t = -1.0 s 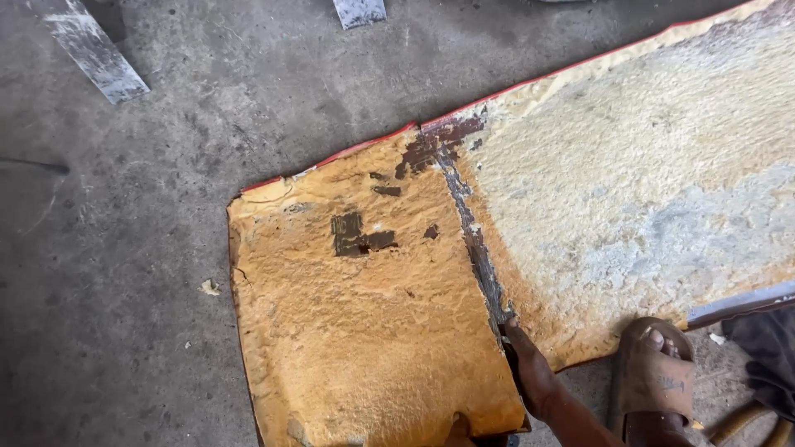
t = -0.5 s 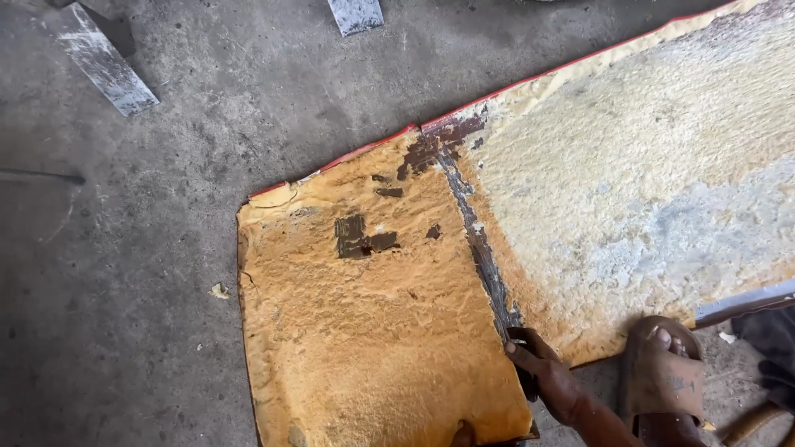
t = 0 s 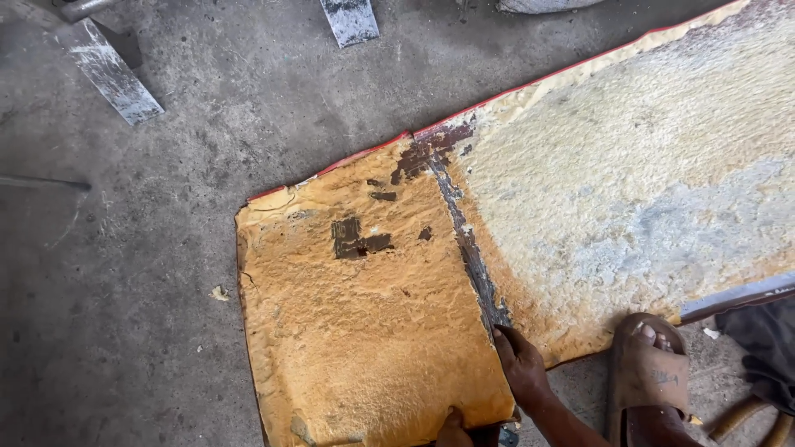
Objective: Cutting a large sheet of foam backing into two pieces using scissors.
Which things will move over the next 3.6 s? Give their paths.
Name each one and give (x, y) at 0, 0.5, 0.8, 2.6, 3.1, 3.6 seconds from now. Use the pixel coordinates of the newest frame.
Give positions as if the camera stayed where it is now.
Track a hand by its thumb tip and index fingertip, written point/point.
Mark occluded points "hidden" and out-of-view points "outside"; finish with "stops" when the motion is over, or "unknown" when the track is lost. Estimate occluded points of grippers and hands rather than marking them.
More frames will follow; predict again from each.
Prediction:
dark metal scissors: (493, 323) (491, 319) (490, 319) (486, 304) (497, 317) (496, 323)
right hand: (497, 333)/(490, 330) (496, 333)/(489, 331) (495, 331)/(495, 343) (495, 341)/(481, 320) (480, 334)/(485, 316) (512, 319)/(496, 311)

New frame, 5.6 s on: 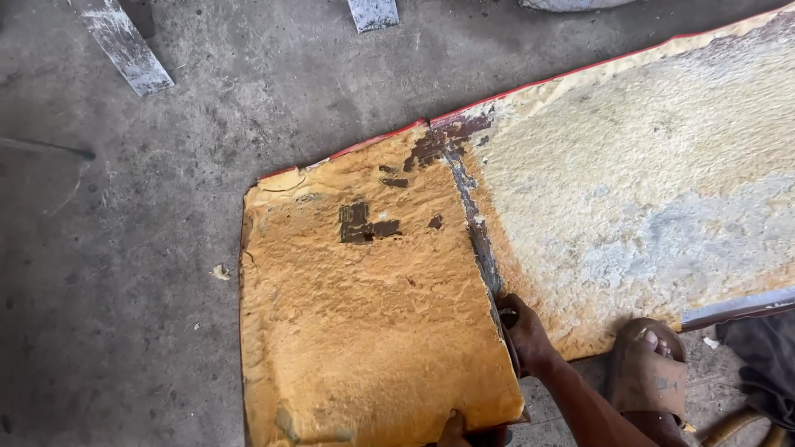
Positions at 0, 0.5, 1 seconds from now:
dark metal scissors: (502, 310) (502, 318) (484, 289)
right hand: (487, 324)/(490, 312) (515, 314)/(495, 308) (494, 310)/(494, 323)

